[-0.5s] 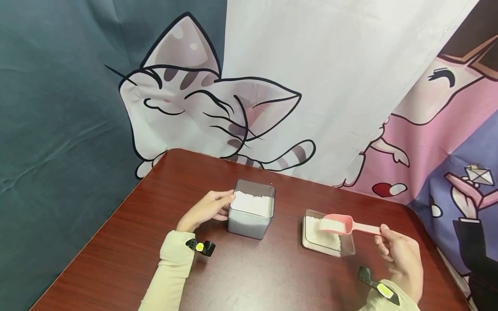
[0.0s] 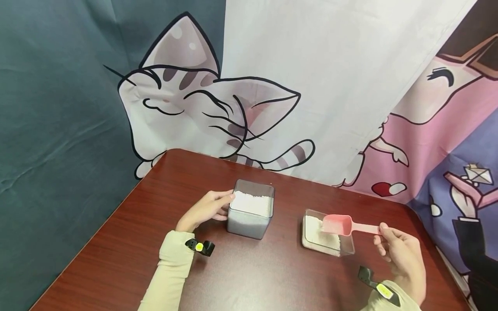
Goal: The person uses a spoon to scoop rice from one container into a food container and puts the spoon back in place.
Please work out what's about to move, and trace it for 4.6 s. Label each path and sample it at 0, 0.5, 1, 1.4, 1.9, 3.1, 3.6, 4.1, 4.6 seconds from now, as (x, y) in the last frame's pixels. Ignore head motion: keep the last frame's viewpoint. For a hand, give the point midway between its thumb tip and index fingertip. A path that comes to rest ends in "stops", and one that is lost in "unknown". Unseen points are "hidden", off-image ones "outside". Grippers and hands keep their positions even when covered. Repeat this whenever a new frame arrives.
pink plastic scoop: (346, 225) (348, 226) (351, 221) (343, 208) (328, 203) (278, 196) (271, 200) (261, 204) (257, 205)
right hand: (380, 229) (381, 230) (387, 228) (381, 220) (363, 209) (309, 192) (295, 189) (273, 196) (265, 197)

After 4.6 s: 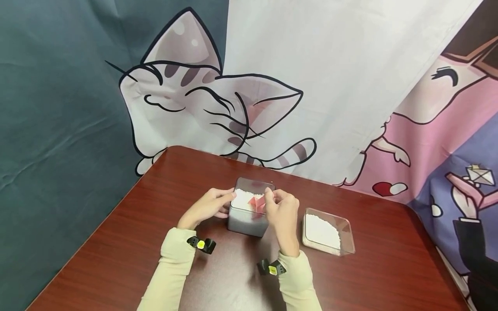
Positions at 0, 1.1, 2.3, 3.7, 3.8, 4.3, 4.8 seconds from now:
right hand: (267, 195) (267, 198) (278, 195) stops

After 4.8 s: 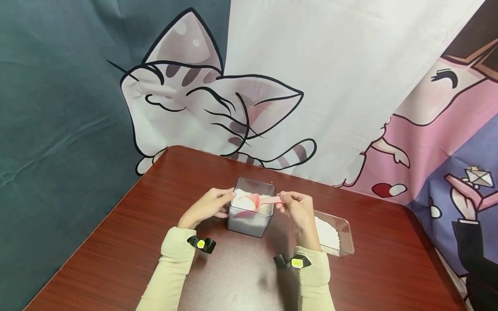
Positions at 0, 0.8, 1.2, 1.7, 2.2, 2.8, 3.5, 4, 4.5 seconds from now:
pink plastic scoop: (258, 201) (262, 199) (262, 199) (264, 198) (274, 195) (298, 197) (343, 212) (366, 227) (368, 229)
right hand: (279, 195) (287, 195) (288, 194) (289, 194) (301, 192) (326, 196) (377, 218) (405, 236) (407, 240)

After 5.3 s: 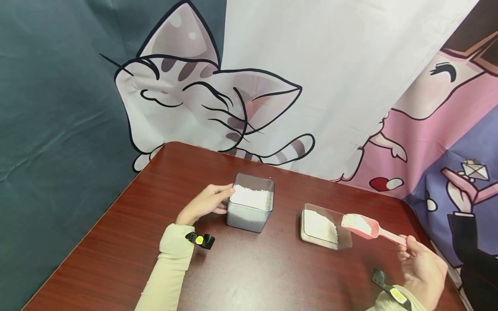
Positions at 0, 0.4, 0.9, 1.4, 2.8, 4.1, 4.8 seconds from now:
pink plastic scoop: (370, 228) (371, 228) (373, 229) (371, 227) (366, 224) (321, 196) (290, 190)
right hand: (408, 238) (409, 237) (412, 237) (409, 231) (404, 225) (355, 192) (322, 184)

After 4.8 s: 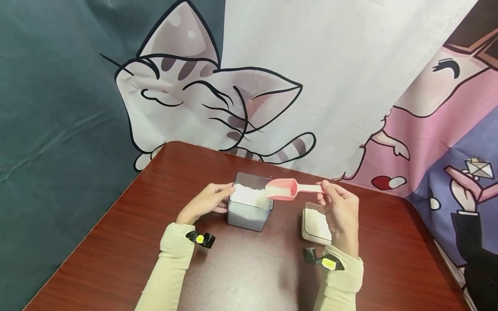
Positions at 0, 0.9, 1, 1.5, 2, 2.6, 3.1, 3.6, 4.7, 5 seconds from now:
pink plastic scoop: (290, 188) (262, 194) (262, 194) (258, 195) (255, 195) (254, 196) (259, 195) (264, 194) (255, 195) (255, 195)
right hand: (322, 183) (286, 183) (283, 184) (278, 186) (270, 188) (271, 187) (275, 186) (282, 184) (274, 188) (273, 189)

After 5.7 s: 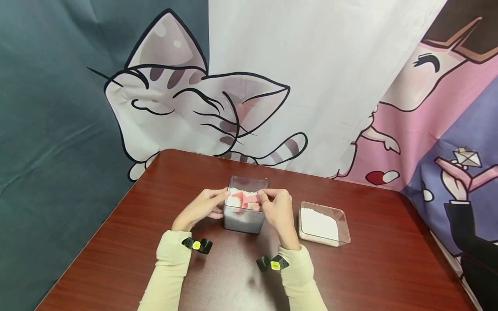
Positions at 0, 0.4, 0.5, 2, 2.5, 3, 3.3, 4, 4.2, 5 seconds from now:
pink plastic scoop: (244, 199) (245, 199) (248, 199) (251, 198) (255, 196) (256, 195) (258, 195) (259, 193) stops
right hand: (258, 194) (264, 193) (267, 193) (276, 193) (280, 192) (281, 192) (283, 191) (284, 190) stops

